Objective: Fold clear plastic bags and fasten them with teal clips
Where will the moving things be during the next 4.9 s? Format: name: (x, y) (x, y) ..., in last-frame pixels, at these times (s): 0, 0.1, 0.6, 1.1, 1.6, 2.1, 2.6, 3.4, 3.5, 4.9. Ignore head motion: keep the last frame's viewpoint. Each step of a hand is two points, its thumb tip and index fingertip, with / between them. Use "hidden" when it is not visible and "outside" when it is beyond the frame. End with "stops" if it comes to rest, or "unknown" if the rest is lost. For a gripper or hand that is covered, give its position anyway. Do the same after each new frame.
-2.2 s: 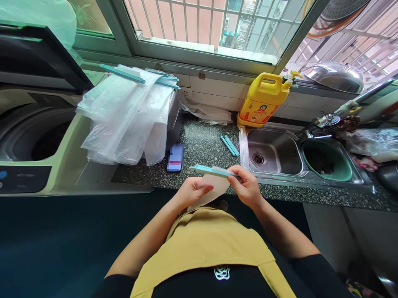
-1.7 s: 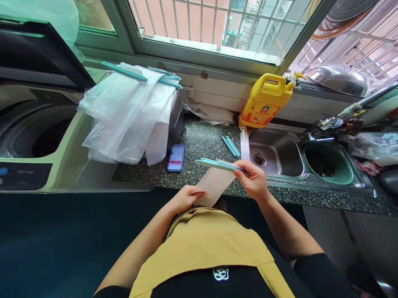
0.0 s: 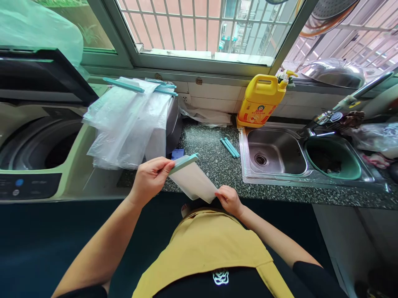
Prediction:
folded clear plastic bag: (194, 180) (194, 182) (200, 183) (202, 175) (199, 165) (141, 115) (125, 97) (119, 94) stops
teal sealing clip: (184, 163) (185, 166) (195, 174) (196, 157) (199, 135) (136, 67) (128, 68) (138, 78) stops
large clear plastic bag: (203, 116) (203, 116) (203, 116) (203, 116) (203, 116) (203, 116) (203, 116) (203, 116) (203, 116) (210, 109)
left hand: (173, 163)/(175, 169) (175, 166)/(177, 171) (187, 176)/(187, 161) (200, 178)/(200, 183) (189, 183)/(190, 185) (117, 135)/(117, 141) (105, 95)/(103, 104) (101, 87)/(95, 95) (94, 83)/(90, 84) (213, 115)/(215, 116)
right hand: (216, 193)/(216, 201) (213, 197)/(212, 194) (202, 171)/(201, 174) (214, 154)/(211, 157) (216, 138)/(216, 138) (155, 81)/(157, 77) (140, 71)/(141, 71) (191, 79)/(190, 81) (204, 89)/(203, 91) (251, 155)/(247, 154)

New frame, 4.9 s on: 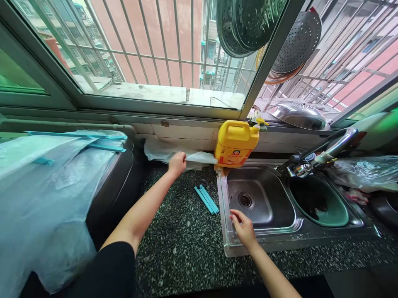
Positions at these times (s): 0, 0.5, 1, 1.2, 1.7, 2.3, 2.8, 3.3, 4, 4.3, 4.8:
large clear plastic bag: (179, 155) (207, 225) (203, 253) (195, 248) (182, 255) outside hidden hidden outside (202, 295) outside
left hand: (184, 160)/(187, 161) (192, 218)/(188, 222) (180, 268)/(174, 269) outside outside (148, 244)/(150, 230) (173, 237)/(173, 235) (142, 218)/(139, 211) (150, 287)/(154, 290) (128, 279)/(130, 297) outside
right hand: (232, 215)/(228, 211) (234, 191)/(234, 186) (189, 200)/(193, 206) (217, 175)/(215, 178) (249, 187)/(246, 191) outside unknown

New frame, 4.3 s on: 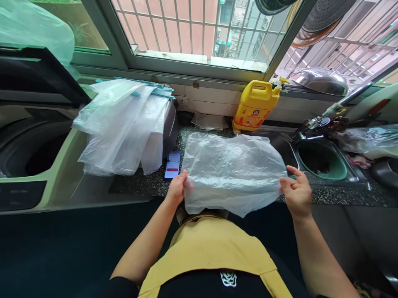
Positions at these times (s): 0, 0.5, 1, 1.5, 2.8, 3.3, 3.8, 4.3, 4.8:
large clear plastic bag: (233, 174) (218, 185) (195, 186) (211, 193) (234, 185) (208, 179) (196, 176) (195, 181) (205, 181)
left hand: (188, 168)/(187, 181) (168, 190)/(176, 196) (150, 171)/(160, 176) (158, 185)/(152, 176) (212, 192)/(210, 195) (181, 181)/(179, 183) (164, 184)/(162, 183) (163, 188)/(163, 184) (174, 168)/(174, 169)
right hand: (280, 176)/(284, 167) (258, 175)/(255, 170) (254, 186)/(259, 166) (264, 187)/(268, 173) (243, 161)/(240, 164) (253, 146)/(230, 146) (239, 167)/(235, 166) (238, 169)/(236, 160) (241, 164)/(237, 165)

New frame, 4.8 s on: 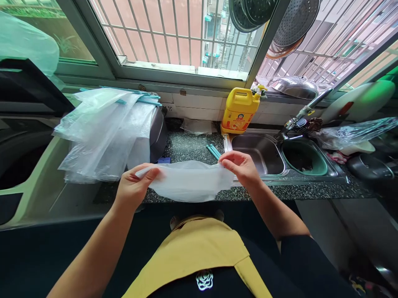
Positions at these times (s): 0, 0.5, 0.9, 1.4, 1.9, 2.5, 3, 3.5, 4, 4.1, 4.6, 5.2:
large clear plastic bag: (188, 180) (187, 191) (193, 194) (207, 184) (202, 195) (200, 192) (193, 193) (191, 176) (189, 165) (192, 163) (193, 182) (211, 176)
left hand: (158, 170)/(159, 171) (156, 196)/(162, 199) (145, 209)/(162, 186) (187, 191)/(192, 191) (179, 193)/(188, 195) (174, 191)/(173, 199) (167, 175)/(168, 179) (155, 178)/(157, 180) (138, 176)/(157, 167) (162, 183)/(168, 178) (165, 183)/(163, 177) (189, 183)/(203, 172)
right hand: (220, 162)/(219, 164) (233, 178)/(226, 164) (224, 177)/(226, 181) (232, 166)/(226, 149) (220, 171)/(223, 173) (222, 182)/(217, 173) (210, 185)/(211, 184) (220, 172)/(225, 177) (221, 166)/(222, 171) (221, 162)/(222, 168) (223, 169)/(228, 150) (204, 190)/(188, 195)

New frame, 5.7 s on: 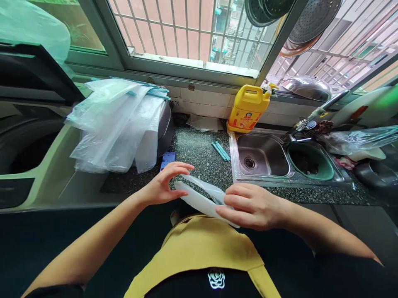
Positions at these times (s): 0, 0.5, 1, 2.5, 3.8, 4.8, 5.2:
large clear plastic bag: (204, 197) (207, 197) (206, 194) (203, 203) (202, 191) (208, 185) (200, 181)
left hand: (188, 192)/(191, 177) (183, 189)/(183, 191) (185, 187)/(183, 190) (184, 167)/(182, 167) (192, 174)/(192, 180) (216, 160)/(214, 166) (209, 154)/(207, 160)
right hand: (228, 215)/(218, 212) (237, 200)/(223, 194) (235, 191)/(232, 193) (217, 191)/(220, 197) (212, 182)/(215, 180) (222, 183)/(220, 185) (224, 195)/(224, 203)

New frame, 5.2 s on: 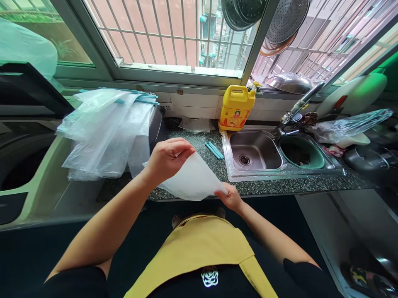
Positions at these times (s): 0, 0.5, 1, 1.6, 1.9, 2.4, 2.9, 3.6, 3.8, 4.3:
large clear plastic bag: (192, 178) (203, 178) (202, 176) (202, 177) (199, 171) (199, 168) (191, 173) (196, 191) (196, 189) (198, 188)
left hand: (194, 150)/(194, 157) (204, 167)/(201, 150) (193, 170)/(194, 172) (191, 182)/(189, 184) (173, 184)/(181, 173) (176, 173)/(179, 175) (168, 179)/(172, 183) (199, 171)/(199, 170) (198, 171)/(199, 172) (198, 171)/(198, 174)
right hand: (217, 191)/(219, 199) (206, 172)/(208, 175) (225, 161)/(229, 144) (207, 153)/(213, 157) (218, 139)/(221, 145) (220, 142)/(223, 148) (216, 146)/(225, 156) (196, 172)/(210, 176) (198, 173)/(200, 175) (197, 175)/(200, 179)

